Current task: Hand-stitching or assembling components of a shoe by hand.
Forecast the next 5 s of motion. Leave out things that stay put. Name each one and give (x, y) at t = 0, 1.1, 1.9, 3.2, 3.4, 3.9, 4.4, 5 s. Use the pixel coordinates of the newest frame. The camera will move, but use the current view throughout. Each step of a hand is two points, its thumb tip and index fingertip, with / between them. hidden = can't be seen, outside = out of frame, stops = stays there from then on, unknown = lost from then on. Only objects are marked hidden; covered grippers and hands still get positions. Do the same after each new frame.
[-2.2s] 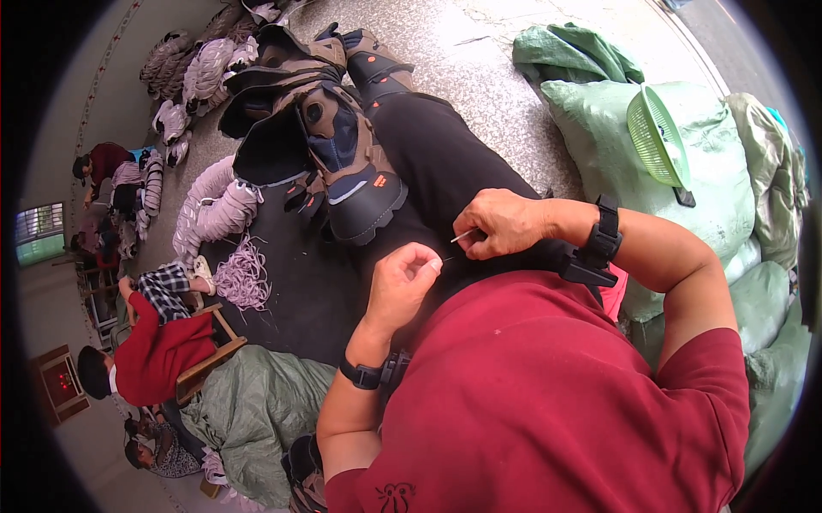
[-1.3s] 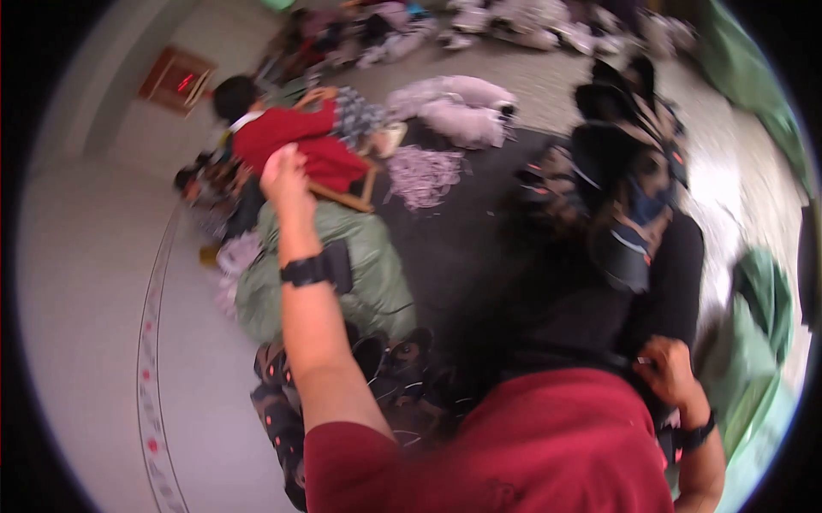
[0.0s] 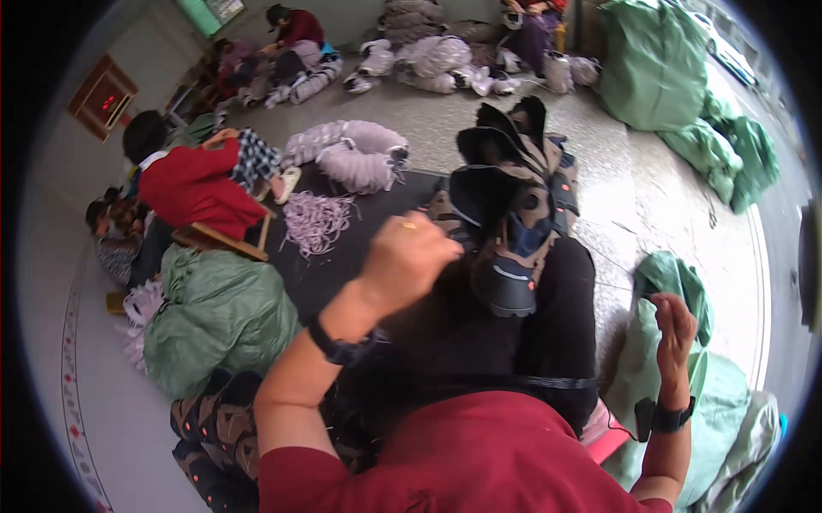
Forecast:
thin black lacing cord: hidden hidden (492, 243) (488, 273) (516, 276) (513, 270) (519, 275) (495, 263)
left hand: (450, 254)/(453, 252) (530, 320)/(530, 318) (471, 236)/(481, 234) (473, 254)/(475, 247) (507, 277)/(509, 268) (514, 274)/(513, 277) (516, 279)/(518, 282) (493, 263)/(491, 265)
right hand: (665, 302)/(657, 301) (595, 273)/(581, 269) (515, 274)/(509, 278) (554, 261)/(542, 264) (537, 259)/(530, 257) (519, 270)/(520, 272) (523, 269)/(526, 273) (540, 222)/(535, 214)

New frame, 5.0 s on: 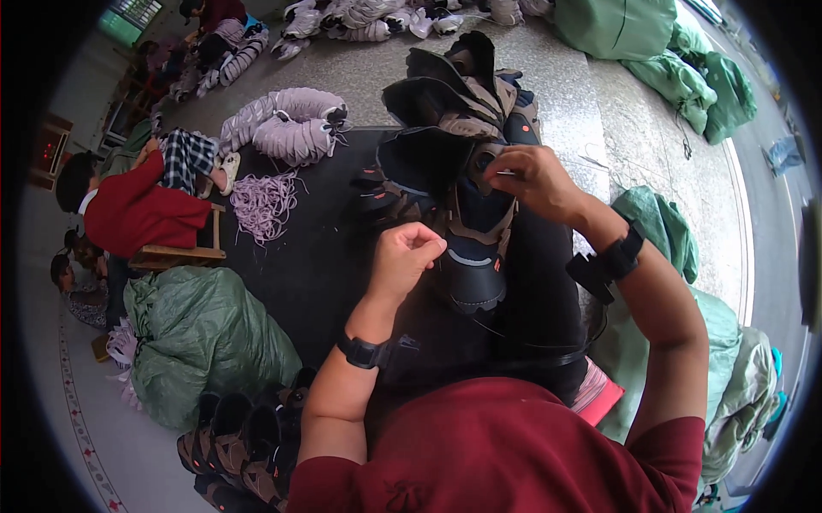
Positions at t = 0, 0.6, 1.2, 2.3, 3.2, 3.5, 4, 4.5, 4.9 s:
brown and navy shoe upper: (480, 218) (480, 226) (472, 234) (476, 234) (482, 230) (486, 227) (486, 226) (482, 235) (495, 212)
thin metal needle tool: hidden (435, 209) (417, 203) (418, 200) (421, 203) (423, 202) (425, 211) (481, 257) (531, 301)
thin black lacing cord: (448, 241) (445, 228) (447, 229) (449, 226) (444, 221) (445, 223) (479, 270) (512, 318) (370, 207)
left hand: (446, 242)/(444, 245) (444, 239)/(441, 243) (445, 236)/(440, 241) (446, 228)/(444, 233) (444, 222)/(438, 228) (447, 228)/(439, 223) (447, 224)/(433, 211) (439, 210)/(435, 206) (167, 195)/(172, 190)
right hand: (498, 183)/(491, 175) (456, 212)/(451, 209) (449, 218)/(436, 210) (448, 219)/(435, 210) (448, 218)/(433, 204) (453, 219)/(437, 203) (446, 213)/(433, 205) (463, 216)/(459, 199) (532, 311)/(525, 303)

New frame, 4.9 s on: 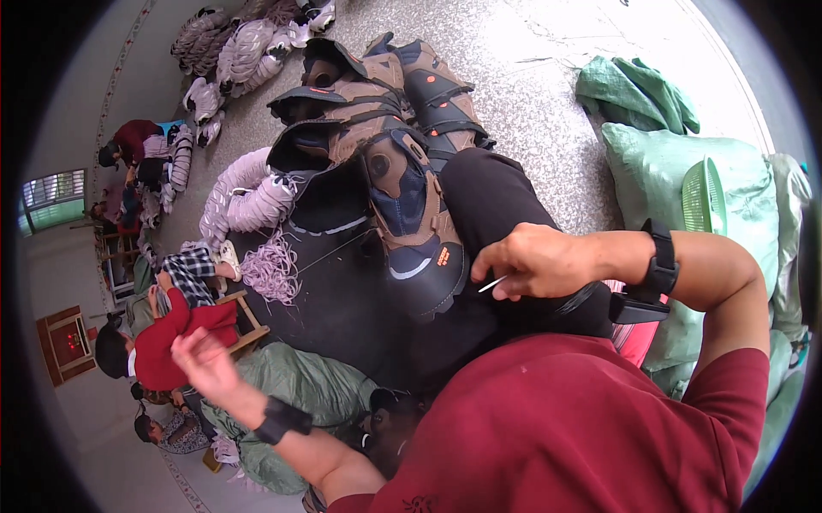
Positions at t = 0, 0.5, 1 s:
thin metal needle tool: (493, 283) (407, 331) (526, 250)
thin black lacing cord: (327, 254) (393, 304) (487, 273)
left hand: (176, 356)/(177, 350) (393, 319)/(394, 317) (358, 320)/(355, 319)
right hand: (496, 296)/(490, 286) (426, 337)/(420, 322) (528, 263)/(532, 259)

